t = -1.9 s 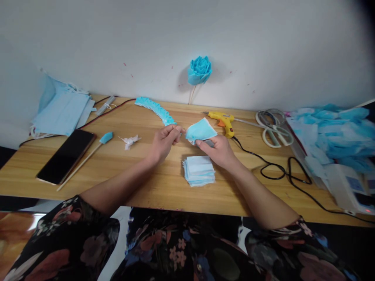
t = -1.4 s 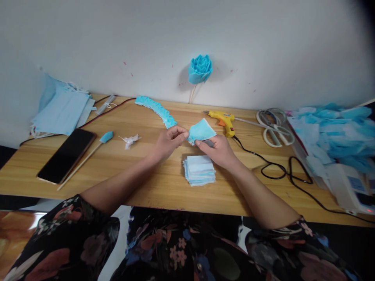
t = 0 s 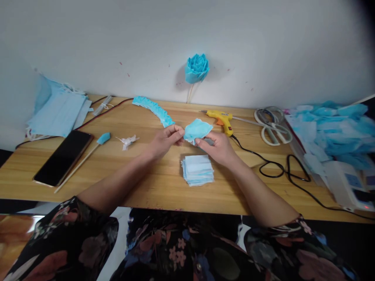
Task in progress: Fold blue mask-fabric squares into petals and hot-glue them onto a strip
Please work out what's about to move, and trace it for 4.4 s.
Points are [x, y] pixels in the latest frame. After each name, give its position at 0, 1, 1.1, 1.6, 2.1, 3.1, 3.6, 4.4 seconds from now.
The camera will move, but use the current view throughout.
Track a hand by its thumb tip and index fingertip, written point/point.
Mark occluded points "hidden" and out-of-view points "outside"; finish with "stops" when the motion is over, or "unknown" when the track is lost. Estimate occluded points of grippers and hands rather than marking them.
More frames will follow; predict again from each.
blue and white mask-fabric square: [197, 130] [193, 132] [193, 132] [189, 137] [189, 138] [197, 130] [202, 125] [180, 122]
left hand: [189, 131]/[181, 137] [187, 130]/[181, 136] [183, 125]/[182, 137] [188, 131]/[182, 134] [187, 128]/[180, 135] [191, 145]/[194, 123] [183, 132]/[184, 124] [178, 124]/[181, 126]
right hand: [196, 140]/[196, 144] [196, 137]/[193, 144] [195, 138]/[193, 145] [194, 140]/[196, 150] [198, 136]/[197, 146] [201, 129]/[202, 140] [209, 124]/[205, 136] [207, 128]/[203, 120]

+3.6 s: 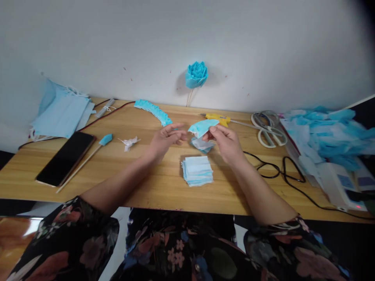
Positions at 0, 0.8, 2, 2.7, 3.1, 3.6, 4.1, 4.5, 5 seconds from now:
blue and white mask-fabric square: [202, 127] [181, 124] [191, 132] [189, 132] [194, 131] [188, 133] [186, 135] stops
left hand: [184, 134]/[184, 126] [179, 126]/[181, 128] [191, 137]/[192, 138] [191, 138]/[187, 141] [191, 136]/[187, 128] [191, 134]/[185, 142] [191, 139]/[185, 143] [189, 141]/[183, 147] [187, 144]/[185, 149]
right hand: [209, 126]/[204, 138] [207, 130]/[203, 122] [199, 137]/[198, 137] [195, 138]/[198, 116] [196, 137]/[195, 121] [198, 136]/[197, 118] [194, 143]/[189, 144] [192, 142]/[190, 143] [193, 141]/[193, 141]

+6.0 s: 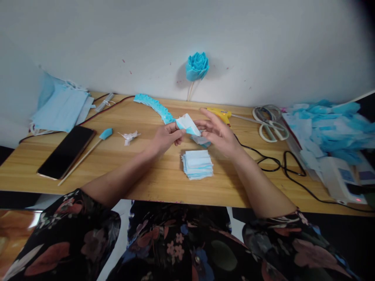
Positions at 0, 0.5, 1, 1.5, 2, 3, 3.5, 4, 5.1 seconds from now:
blue and white mask-fabric square: [188, 125] [193, 129] [194, 133] [184, 119] stops
yellow hot glue gun: [222, 116] [222, 116] [222, 116] [220, 116] [224, 107] [220, 119] [219, 121] [220, 121] [219, 124]
left hand: [187, 131]/[182, 135] [190, 134]/[187, 129] [193, 137]/[184, 144] [186, 124]/[180, 134] [184, 121]/[179, 132] [180, 117]/[175, 132] stops
right hand: [198, 132]/[197, 109] [194, 134]/[192, 116] [193, 132]/[191, 118] [232, 115]/[231, 118] [230, 117]/[228, 113] [220, 126]/[214, 133] [217, 127]/[215, 133] [217, 128]/[216, 135] [215, 132]/[215, 133]

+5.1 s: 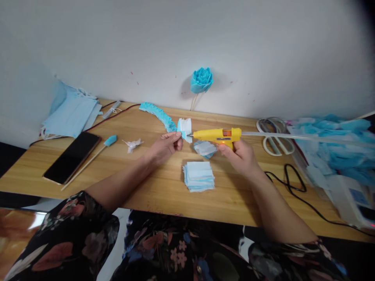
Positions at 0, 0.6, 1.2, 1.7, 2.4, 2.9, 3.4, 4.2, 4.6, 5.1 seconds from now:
blue and white mask-fabric square: [185, 129] [182, 127] [185, 127] [192, 135] [196, 131] [194, 134] [197, 132] [194, 135] [191, 138] [190, 145]
yellow hot glue gun: [221, 137] [232, 130] stops
left hand: [184, 130]/[179, 144] [180, 127]/[175, 138] [185, 131]/[179, 145] [191, 139]/[182, 151] [191, 136]/[189, 138] [195, 145]/[187, 146] [192, 143]/[189, 141] [193, 143]/[189, 136] [191, 139]/[183, 145] [192, 142]/[184, 147]
right hand: [217, 144]/[218, 145] [232, 135]/[224, 143] [239, 129]/[241, 138] [193, 143]/[191, 127] [194, 137]/[192, 133] [192, 141]/[192, 136] [194, 139]/[193, 135] [193, 140]/[192, 136] [191, 140]/[190, 134] [195, 141]/[192, 139]

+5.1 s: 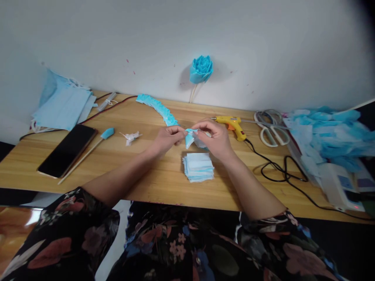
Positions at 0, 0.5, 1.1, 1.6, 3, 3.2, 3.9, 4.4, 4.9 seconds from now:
left hand: [192, 133]/[183, 138] [190, 131]/[184, 137] [194, 136]/[187, 141] [193, 131]/[183, 140] [184, 126]/[180, 131] [185, 126]/[181, 132] stops
right hand: [194, 132]/[192, 131] [196, 132]/[191, 133] [190, 133]/[188, 121] [195, 132]/[191, 130] [196, 128]/[192, 122] [194, 125]/[191, 120] [188, 133]/[192, 139] [187, 136]/[193, 141] [190, 134]/[197, 140]

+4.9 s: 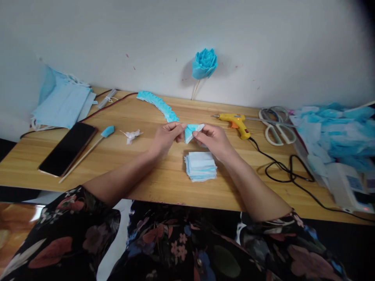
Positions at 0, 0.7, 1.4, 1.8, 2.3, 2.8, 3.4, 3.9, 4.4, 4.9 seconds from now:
blue and white mask-fabric square: [192, 131] [188, 129] [185, 123] [184, 123] [184, 123] [186, 124] stops
yellow hot glue gun: [235, 121] [235, 121] [233, 120] [237, 113] [240, 118] [225, 126] [222, 127] [222, 127] [223, 127] [221, 132]
left hand: [189, 122]/[185, 131] [189, 128]/[182, 130] [187, 121]/[179, 123] [186, 121]/[180, 123] [186, 122]/[181, 122] [186, 122]/[183, 123] [188, 124]/[184, 126] stops
right hand: [192, 133]/[199, 139] [197, 127]/[198, 127] [235, 125]/[238, 129] [241, 121]/[241, 119] [225, 128]/[225, 126] [223, 130]/[215, 138] [219, 132]/[214, 140] [218, 133]/[217, 144] [217, 134]/[219, 146] [214, 139]/[209, 125]

